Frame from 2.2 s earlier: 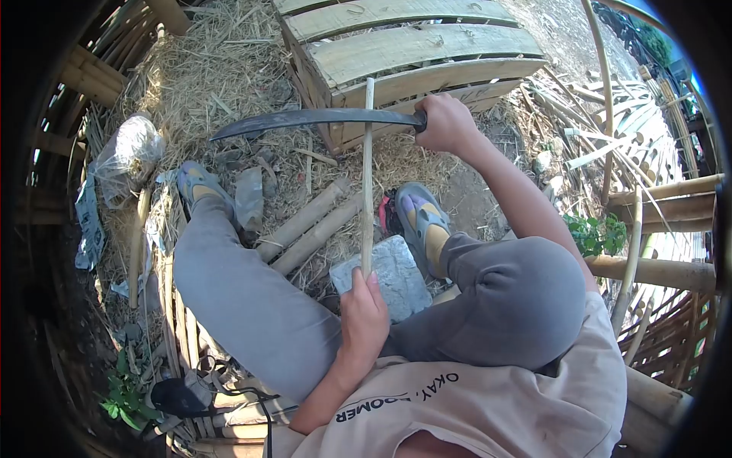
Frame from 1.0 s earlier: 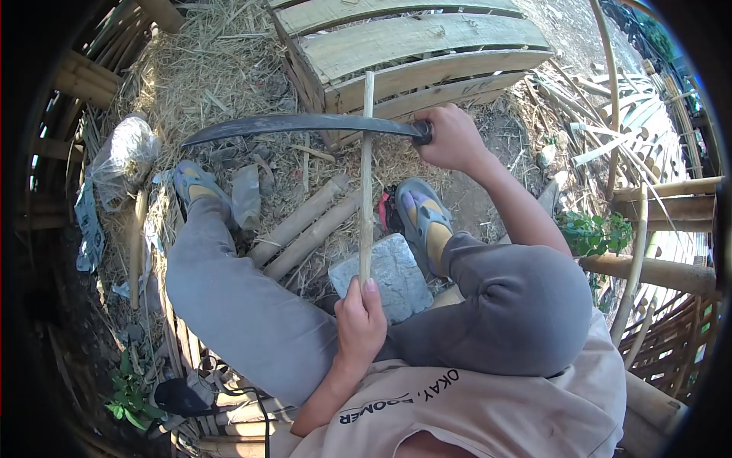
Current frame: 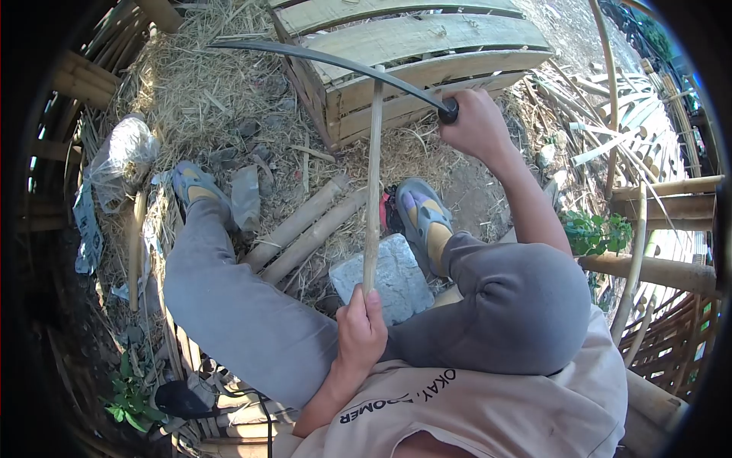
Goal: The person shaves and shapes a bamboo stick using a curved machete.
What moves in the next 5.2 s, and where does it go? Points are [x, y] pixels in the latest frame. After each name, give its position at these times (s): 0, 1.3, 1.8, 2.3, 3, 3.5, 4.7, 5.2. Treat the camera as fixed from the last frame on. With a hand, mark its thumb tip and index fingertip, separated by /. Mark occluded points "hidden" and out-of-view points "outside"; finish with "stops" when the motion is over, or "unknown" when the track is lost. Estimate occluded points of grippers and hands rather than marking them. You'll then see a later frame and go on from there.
curved machete: [337, 62] [313, 83] [300, 105] [305, 98] [304, 111] [299, 106] [348, 60] [527, 73]
thin bamboo stick: [373, 212] [356, 214] [357, 213] [356, 214] [355, 213] [355, 215] [362, 218] [356, 232]
left hand: [376, 291]/[374, 301] [365, 280]/[365, 288] [367, 280]/[366, 288] [367, 280]/[368, 288] [366, 280]/[365, 290] [367, 281]/[367, 290] [374, 284]/[371, 294] [356, 294]/[348, 271]
right hand: [446, 119]/[444, 112] [419, 124]/[416, 116] [418, 126]/[415, 119] [417, 125]/[416, 116] [421, 134]/[419, 124] [415, 136]/[418, 127] [409, 140]/[429, 141] [513, 175]/[526, 192]

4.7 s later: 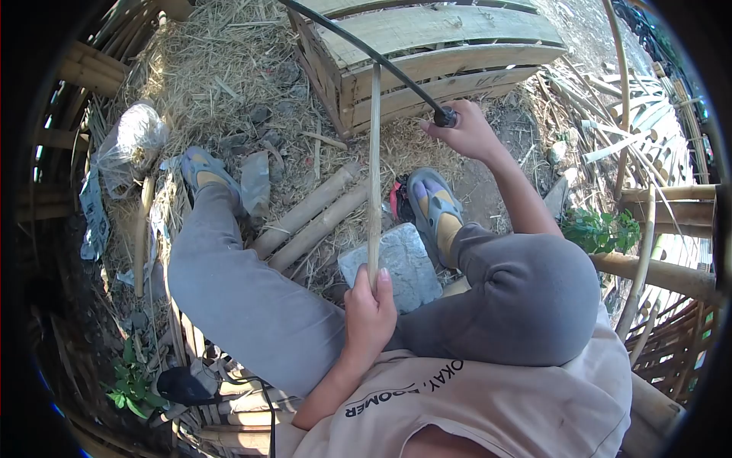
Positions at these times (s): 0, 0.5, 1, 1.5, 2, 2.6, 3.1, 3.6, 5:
curved machete: [364, 47] [542, 66] [661, 93] [507, 122] [412, 209] [348, 204] [368, 228] [342, 259] [357, 224]
thin bamboo stick: [375, 204] [368, 218] [354, 253] [349, 258] [330, 290] [313, 291] [352, 290] [374, 300] [392, 306]
left hand: [385, 271]/[381, 281] [366, 280]/[359, 257] [357, 276]/[362, 266] [354, 260]/[367, 265] [334, 279]/[350, 276] [308, 263]/[333, 256] [354, 280]/[370, 275] [373, 287]/[386, 300] [388, 298]/[395, 317]
right hand: [424, 127]/[443, 129] [526, 167]/[539, 185] [626, 197]/[626, 212] [608, 230]/[627, 222] [513, 283]/[537, 273] [458, 287]/[475, 277] [440, 286]/[462, 282] [442, 284]/[449, 264] [464, 258]/[471, 235]

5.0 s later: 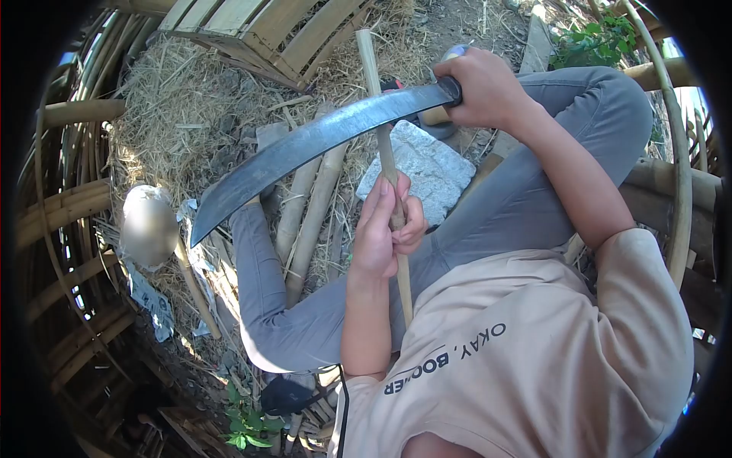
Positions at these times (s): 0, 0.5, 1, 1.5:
curved machete: [324, 133] [316, 176] [316, 149] [320, 26]
left hand: [381, 176]/[402, 194] [374, 177]/[391, 200] [379, 178]/[394, 202] [358, 195]/[384, 187]
right hand: [450, 104]/[442, 79] [443, 134]/[430, 113] [443, 105]/[432, 82] [432, 86]/[446, 75]

